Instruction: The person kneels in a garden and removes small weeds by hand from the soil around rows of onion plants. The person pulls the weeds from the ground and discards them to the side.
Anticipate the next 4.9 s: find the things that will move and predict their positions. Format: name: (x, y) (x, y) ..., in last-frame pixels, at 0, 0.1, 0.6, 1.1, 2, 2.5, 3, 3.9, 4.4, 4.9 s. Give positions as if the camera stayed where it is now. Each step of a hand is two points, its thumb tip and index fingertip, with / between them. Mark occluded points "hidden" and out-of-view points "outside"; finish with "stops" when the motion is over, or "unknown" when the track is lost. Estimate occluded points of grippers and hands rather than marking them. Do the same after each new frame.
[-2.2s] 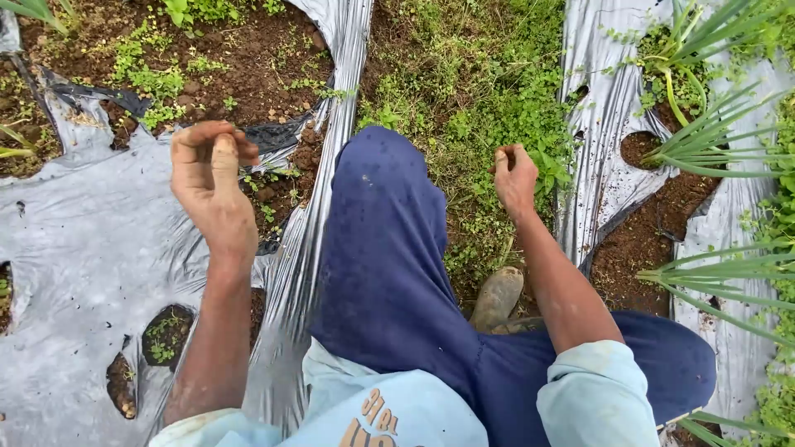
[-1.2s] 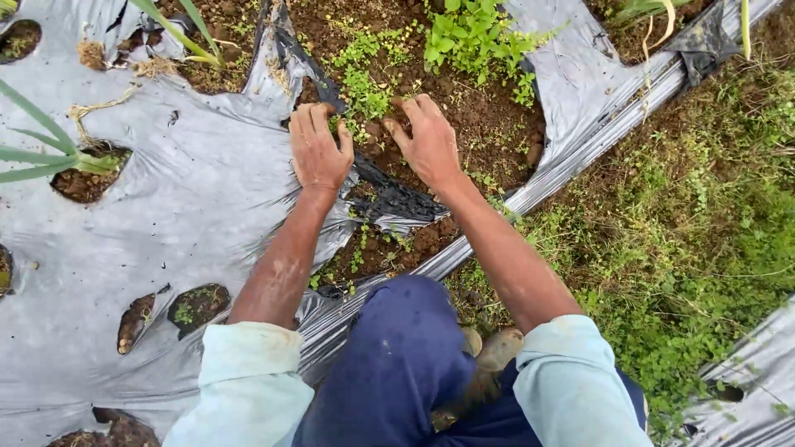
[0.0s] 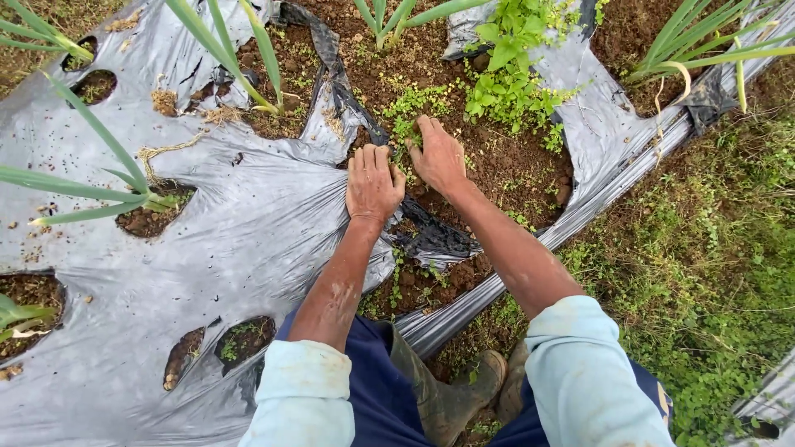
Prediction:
left hand: (395, 168)/(388, 155) (396, 168)/(388, 154) (399, 158)/(382, 143) (404, 142)/(402, 125) (390, 157)/(395, 135) (396, 155)/(398, 134) (397, 151)/(398, 132) stops
right hand: (407, 138)/(417, 128) (412, 133)/(415, 132) (397, 139)/(407, 122) (419, 127)/(417, 125) (408, 148)/(411, 120) (412, 142)/(412, 136) (416, 141)/(416, 132) (420, 138)/(418, 127) (432, 135)/(430, 116) (422, 137)/(419, 126)

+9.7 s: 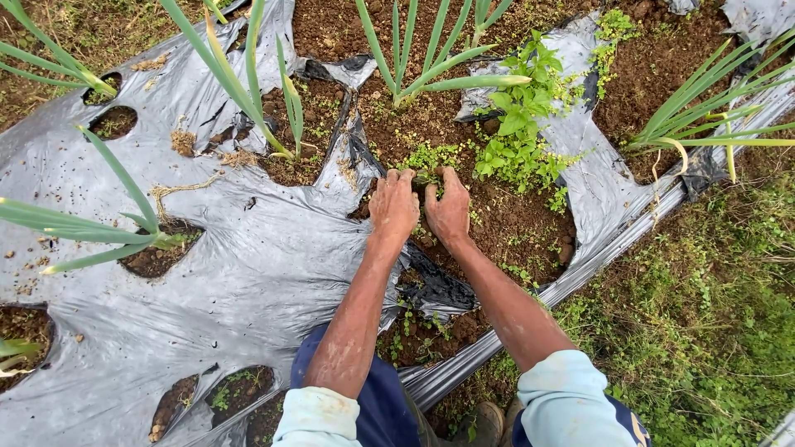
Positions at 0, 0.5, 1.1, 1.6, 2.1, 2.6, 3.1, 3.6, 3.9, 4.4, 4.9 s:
left hand: (412, 194)/(412, 177) (407, 196)/(409, 176) (407, 197)/(410, 173) (409, 200)/(413, 179) (409, 197)/(414, 182) (410, 197)/(415, 180) (398, 228)/(392, 205) (404, 245)/(391, 217) stops
right hand: (434, 186)/(432, 173) (429, 184)/(430, 177) (426, 186)/(424, 172) (421, 188)/(421, 174) (422, 186)/(419, 179) (434, 174)/(439, 173) (447, 201)/(453, 195) (458, 209)/(457, 199) (457, 211)/(462, 201) (462, 221)/(457, 204) (459, 212)/(464, 201)

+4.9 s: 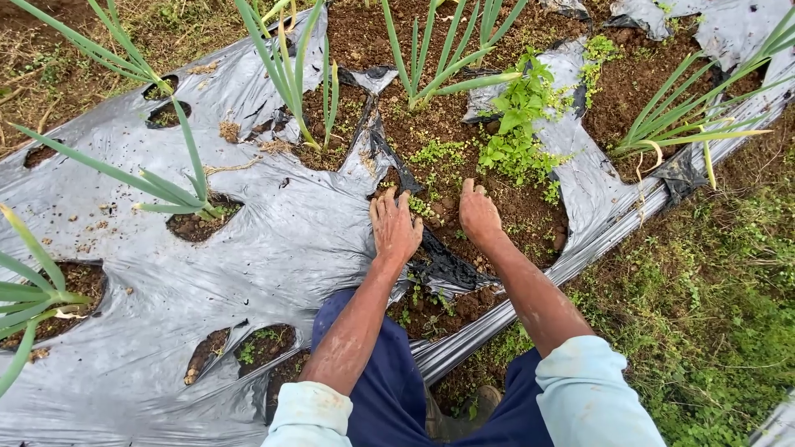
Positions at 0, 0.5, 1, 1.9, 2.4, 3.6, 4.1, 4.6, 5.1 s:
clump of small weeds with soil: hidden hidden hidden (410, 201) (408, 213) outside outside outside outside
left hand: (417, 220)/(406, 194) (417, 219)/(408, 193) (414, 214)/(409, 194) (402, 211)/(403, 197) (405, 218)/(409, 206) (101, 242)/(132, 181) (94, 212)/(116, 144) (100, 215)/(124, 147) (313, 207)/(348, 199)
right hand: (466, 197)/(471, 188) (450, 184)/(461, 172) (437, 175)/(448, 160) (414, 204)/(415, 190) (413, 206)/(415, 193) outside outside outside outside

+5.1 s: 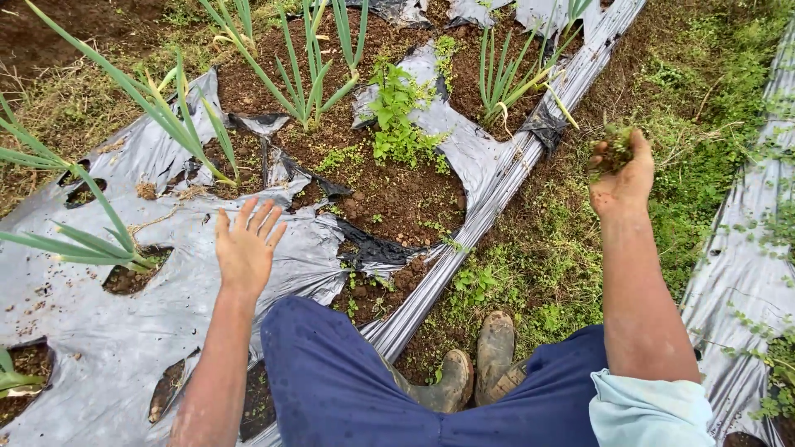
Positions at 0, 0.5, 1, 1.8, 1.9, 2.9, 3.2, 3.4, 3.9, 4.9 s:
tuft of small green weeds: (339, 158) (339, 158) (339, 158) (332, 150) (332, 150) (354, 137) (349, 144) (345, 148) hidden hidden
left hand: (217, 211)/(253, 200) (304, 195)/(280, 186) (315, 192)/(293, 180) (320, 191)/(300, 180) stops
right hand: (640, 137)/(624, 132) (383, 180)/(387, 170) (341, 152)/(341, 133) (340, 140)/(336, 135) (338, 142)/(336, 138) (345, 138)/(358, 126) (354, 140)/(360, 139) (337, 149)/(349, 141) (345, 153)/(349, 147) (323, 157)/(332, 146)

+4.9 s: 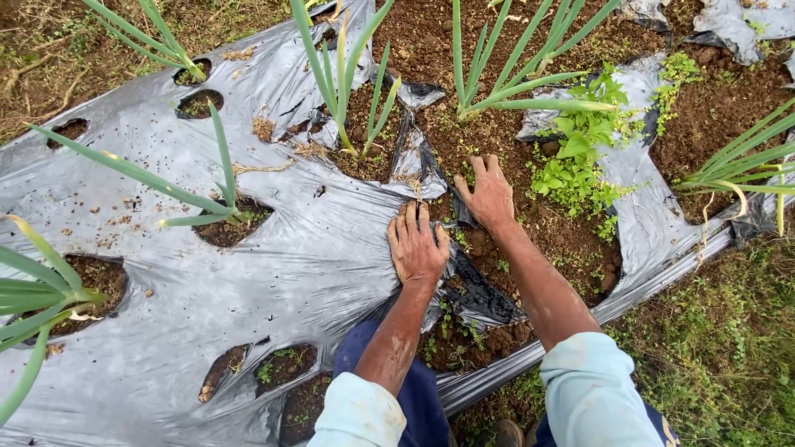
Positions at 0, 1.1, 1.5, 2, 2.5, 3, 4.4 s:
right hand: (456, 176)/(470, 164) (501, 168)/(510, 164) (496, 166)/(507, 158) (475, 165)/(492, 158) (484, 164)/(501, 155) (492, 169)/(505, 155) (495, 163)/(507, 157)

